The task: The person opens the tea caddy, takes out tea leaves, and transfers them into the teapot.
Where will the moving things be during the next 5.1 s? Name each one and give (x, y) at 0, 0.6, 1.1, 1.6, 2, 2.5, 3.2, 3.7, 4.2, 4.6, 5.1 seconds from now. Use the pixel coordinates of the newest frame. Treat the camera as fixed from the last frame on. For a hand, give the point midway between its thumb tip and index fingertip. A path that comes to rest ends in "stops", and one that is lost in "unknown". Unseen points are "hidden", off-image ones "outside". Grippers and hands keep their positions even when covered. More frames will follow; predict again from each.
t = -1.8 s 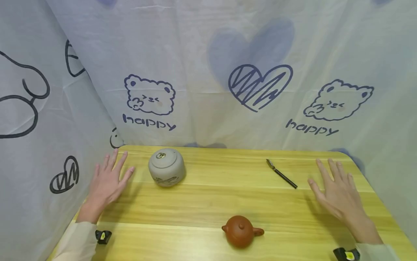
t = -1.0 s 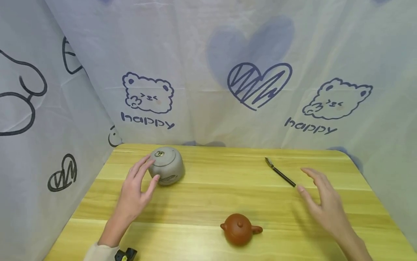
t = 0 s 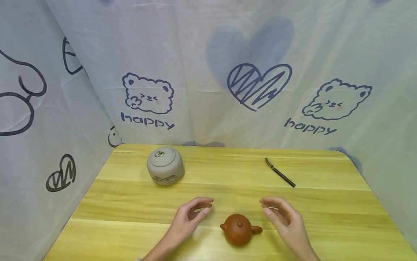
red-brown clay teapot: (238, 231) (238, 231) (235, 228) (229, 212) (226, 199) (222, 188) stops
red-brown teapot lid: (239, 225) (239, 225) (236, 221) (230, 205) (226, 193) (223, 182) (222, 181) (221, 180) (222, 180) (227, 184) (234, 194)
left hand: (210, 201) (226, 218) (224, 214) (218, 198) (214, 188) (211, 178) stops
right hand: (260, 201) (240, 215) (232, 214) (226, 198) (222, 186) (219, 176) (218, 174) (217, 173) (219, 173) (224, 178) (231, 188)

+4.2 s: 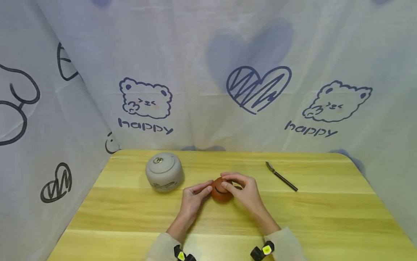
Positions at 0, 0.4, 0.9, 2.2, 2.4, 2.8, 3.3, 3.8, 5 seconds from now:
red-brown teapot lid: (223, 185) (228, 189) (236, 200) (243, 212) stops
left hand: (210, 182) (211, 182) (210, 182) (211, 182) (210, 182) (210, 181) (210, 180) (210, 180) (177, 158)
right hand: (219, 178) (225, 183) (232, 193) (238, 206) (238, 206) (238, 205) (237, 201) (238, 196) (207, 168)

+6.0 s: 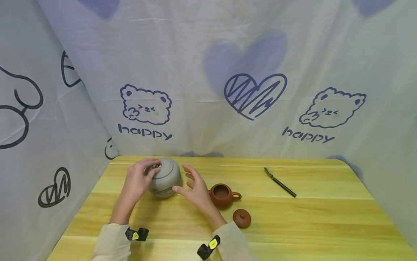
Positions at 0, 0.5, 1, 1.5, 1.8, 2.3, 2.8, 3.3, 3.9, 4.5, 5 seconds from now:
grey tea caddy lid: (161, 167) (161, 168) (161, 168) (157, 167) (149, 170) (136, 175) (129, 181) (130, 189) (130, 193) stops
left hand: (162, 163) (160, 164) (159, 163) (154, 161) (148, 163) (133, 168) (129, 175) (131, 182) (129, 187) (130, 187) (139, 176)

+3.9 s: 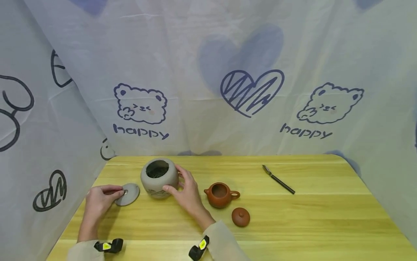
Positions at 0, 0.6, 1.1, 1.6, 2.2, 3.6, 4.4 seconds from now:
left hand: (126, 188) (127, 188) (135, 176) (149, 171) (153, 170) stops
right hand: (170, 173) (171, 172) (172, 168) (175, 167) (196, 168) (261, 166) (273, 174)

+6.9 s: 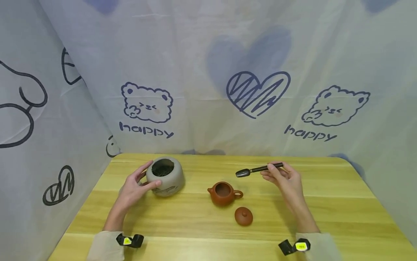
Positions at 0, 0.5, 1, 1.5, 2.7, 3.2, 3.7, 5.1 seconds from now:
dark long-handled tea scoop: (259, 169) (242, 173) (221, 171) (202, 158) (175, 161) (169, 163) (169, 163) (173, 164)
right hand: (264, 164) (248, 164) (228, 162) (210, 150) (177, 154) (169, 157) (169, 160) (176, 158)

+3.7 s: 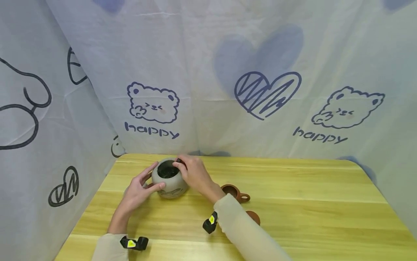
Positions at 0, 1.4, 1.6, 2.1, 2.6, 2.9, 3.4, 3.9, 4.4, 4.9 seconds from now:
dark long-handled tea scoop: (175, 165) (179, 165) (180, 164) (182, 162) (186, 162) (188, 161) (198, 160) (212, 164) (224, 168) (237, 172)
scoopful of dark green tea leaves: hidden hidden (170, 171) (170, 172) (171, 169) (173, 168) (183, 166) (195, 170) (207, 173) (220, 176)
right hand: (175, 162) (182, 160) (184, 159) (188, 156) (193, 155) (197, 154) (207, 152) (220, 157) (232, 160) (245, 164)

